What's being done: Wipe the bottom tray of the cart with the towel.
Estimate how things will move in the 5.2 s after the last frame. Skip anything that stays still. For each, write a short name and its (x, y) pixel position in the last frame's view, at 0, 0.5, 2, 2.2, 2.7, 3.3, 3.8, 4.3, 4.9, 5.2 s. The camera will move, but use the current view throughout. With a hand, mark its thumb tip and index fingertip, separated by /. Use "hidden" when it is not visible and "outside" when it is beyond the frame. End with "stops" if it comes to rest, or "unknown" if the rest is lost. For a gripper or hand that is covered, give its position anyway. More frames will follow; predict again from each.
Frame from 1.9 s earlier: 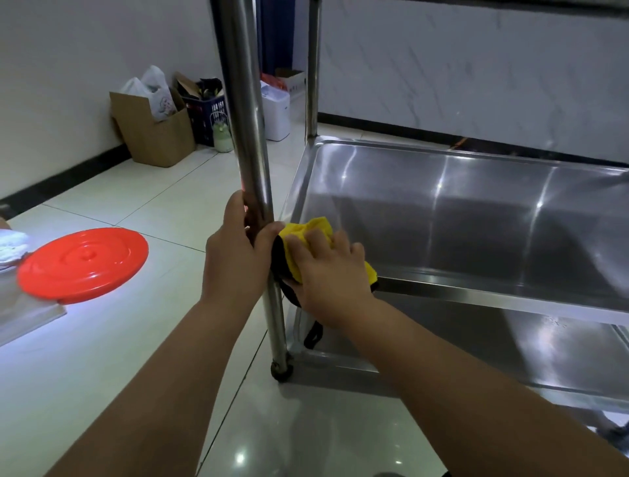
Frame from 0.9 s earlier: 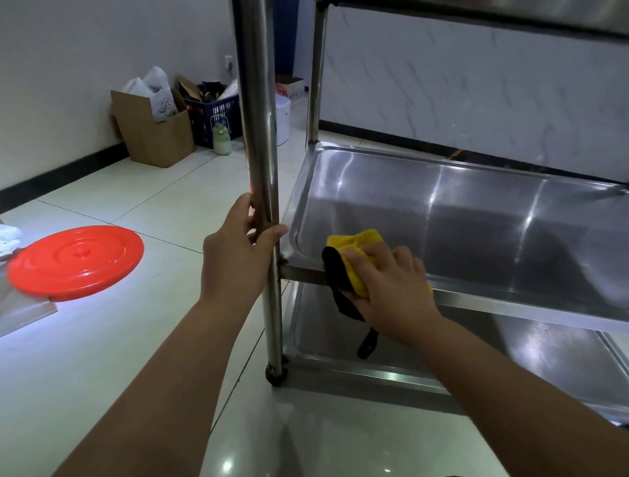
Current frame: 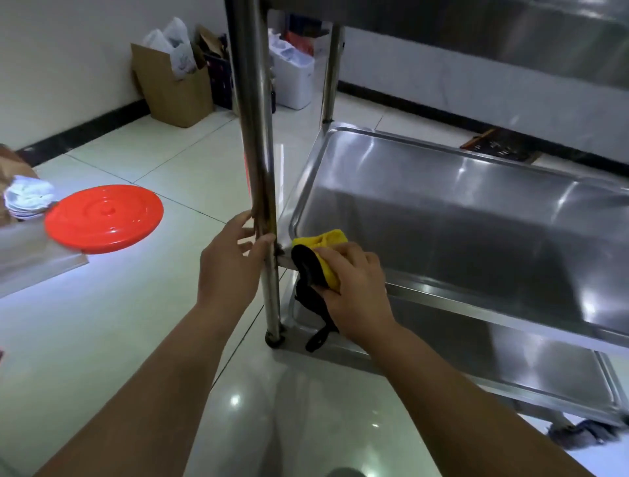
yellow and black towel: (319, 272) (327, 298) hidden hidden outside outside outside outside outside (230, 13)
left hand: (269, 232)/(254, 208) (235, 282)/(223, 266) unknown
right hand: (312, 287)/(314, 253) (317, 293)/(309, 239) unknown

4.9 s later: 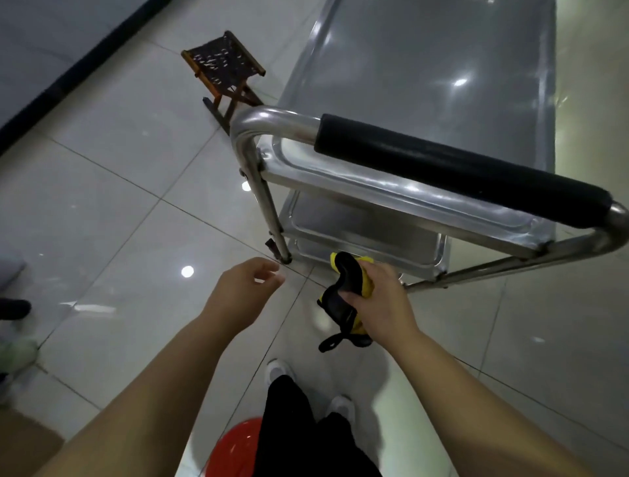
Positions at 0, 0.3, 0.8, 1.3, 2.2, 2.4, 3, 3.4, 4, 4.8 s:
yellow and black towel: (347, 297) (351, 298) (337, 274) (332, 258) (346, 243) (330, 236) (301, 228) (338, 239) (326, 237) (352, 245)
left hand: (281, 270)/(278, 262) (293, 285)/(288, 277) (287, 267)/(285, 262) (281, 246)/(280, 241) (275, 219)/(270, 206) (275, 219)/(269, 205) (274, 220)/(271, 209) (275, 222)/(270, 207) (274, 222)/(268, 207) (298, 246)/(299, 236)
right hand: (341, 291)/(345, 262) (346, 291)/(349, 265) (333, 270)/(340, 248) (328, 256)/(335, 237) (330, 251)/(334, 229) (313, 248)/(318, 226) (289, 236)/(290, 217) (325, 249)/(330, 231) (317, 246)/(316, 227) (337, 254)/(346, 235)

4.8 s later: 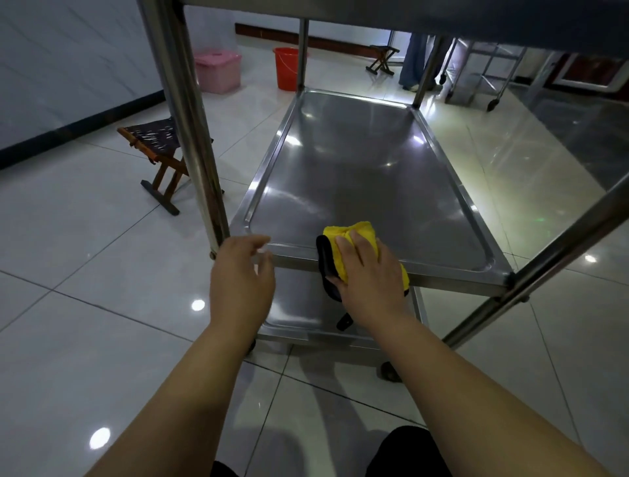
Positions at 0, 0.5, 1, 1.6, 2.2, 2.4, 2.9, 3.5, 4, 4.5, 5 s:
yellow and black towel: (356, 259) (390, 264) (405, 267) (464, 276) (446, 272) (459, 276) (387, 270) (322, 296) (247, 223) hidden hidden
left hand: (267, 250)/(267, 234) (312, 259)/(315, 256) (327, 272)/(326, 257) (333, 269)/(328, 255) (325, 273)/(325, 255) (320, 275)/(324, 255) (306, 273)/(314, 255) (252, 275)/(260, 259) (96, 163)/(114, 144) unknown
right hand: (333, 282)/(344, 241) (375, 287)/(385, 245) (378, 287)/(388, 245) (447, 296)/(462, 255) (431, 293)/(439, 252) (439, 288)/(447, 248) (374, 290)/(367, 251) (316, 291)/(316, 251) (226, 217)/(223, 161) unknown

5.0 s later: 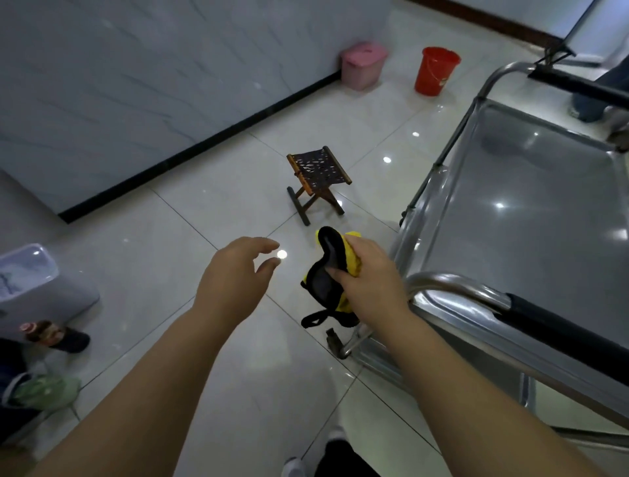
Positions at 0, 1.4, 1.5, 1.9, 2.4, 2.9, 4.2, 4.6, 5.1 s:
yellow and black towel: (332, 275) (335, 129) (342, 134) (380, 140) (410, 142) (424, 140) (423, 147) (419, 150) (412, 150)
left hand: (276, 255)/(278, 241) (304, 88)/(311, 85) (315, 91)/(322, 90) (363, 96)/(368, 97) (403, 100)/(408, 103) (435, 104)/(439, 107) (442, 117)/(446, 120) (433, 124)/(435, 128) (422, 134)/(424, 139)
right hand: (329, 267)/(334, 238) (338, 122)/(348, 115) (344, 128)/(358, 122) (384, 135)/(397, 132) (411, 138)/(427, 138) (426, 136)/(442, 141) (426, 143)/(441, 148) (421, 147)/(436, 152) (416, 148)/(426, 154)

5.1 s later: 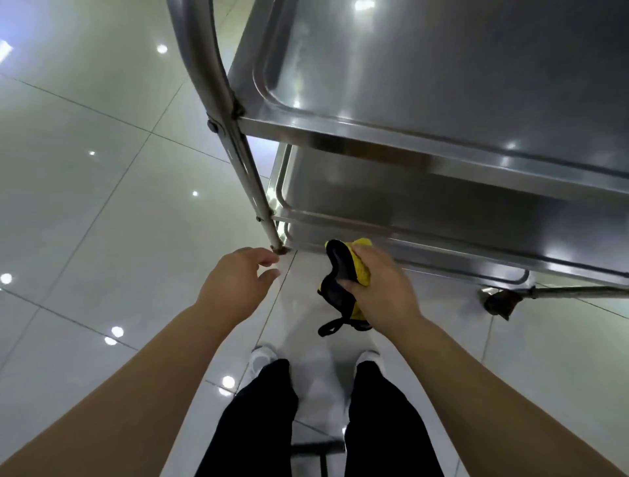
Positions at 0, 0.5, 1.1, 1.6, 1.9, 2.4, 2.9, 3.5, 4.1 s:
yellow and black towel: (347, 283) (334, 275) (319, 261) (310, 251) (307, 241) (305, 236) (304, 232) (298, 209) (296, 214)
left hand: (277, 266)/(278, 257) (285, 266)/(286, 260) (272, 249)/(268, 243) (277, 234)/(267, 226) (277, 228)/(270, 219) (276, 217)/(270, 207) stops
right hand: (341, 276)/(345, 248) (329, 272)/(331, 249) (315, 259)/(314, 240) (309, 252)/(305, 235) (304, 242)/(299, 227) (299, 241)/(298, 224) (297, 240)/(294, 223) (291, 210)/(285, 197) (292, 215)/(282, 204)

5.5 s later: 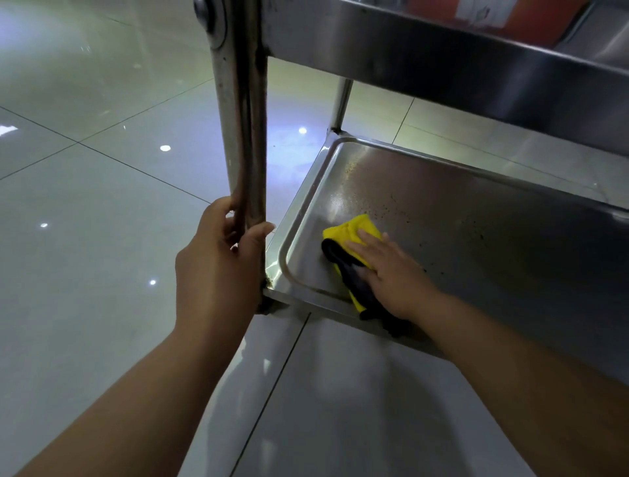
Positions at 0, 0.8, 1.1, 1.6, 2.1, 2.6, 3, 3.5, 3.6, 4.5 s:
yellow and black towel: (364, 264) (408, 275) (410, 277) (409, 300) (437, 283) (466, 283) (405, 286) (445, 293) (465, 294) (404, 281)
left hand: (262, 222)/(248, 195) (261, 219)/(223, 211) (335, 298)/(334, 285) (367, 305)/(374, 285) (362, 309)/(362, 307) (352, 311)/(354, 311) (344, 312)/(342, 308) (343, 301)/(340, 289) (342, 299)/(339, 291) (323, 292)/(313, 285)
right hand: (357, 265)/(346, 239) (399, 273)/(394, 244) (396, 280)/(391, 251) (413, 312)/(394, 281) (418, 282)/(414, 253) (453, 275)/(453, 248) (393, 296)/(379, 267) (445, 302)/(425, 272) (457, 295)/(446, 266) (386, 287)/(376, 257)

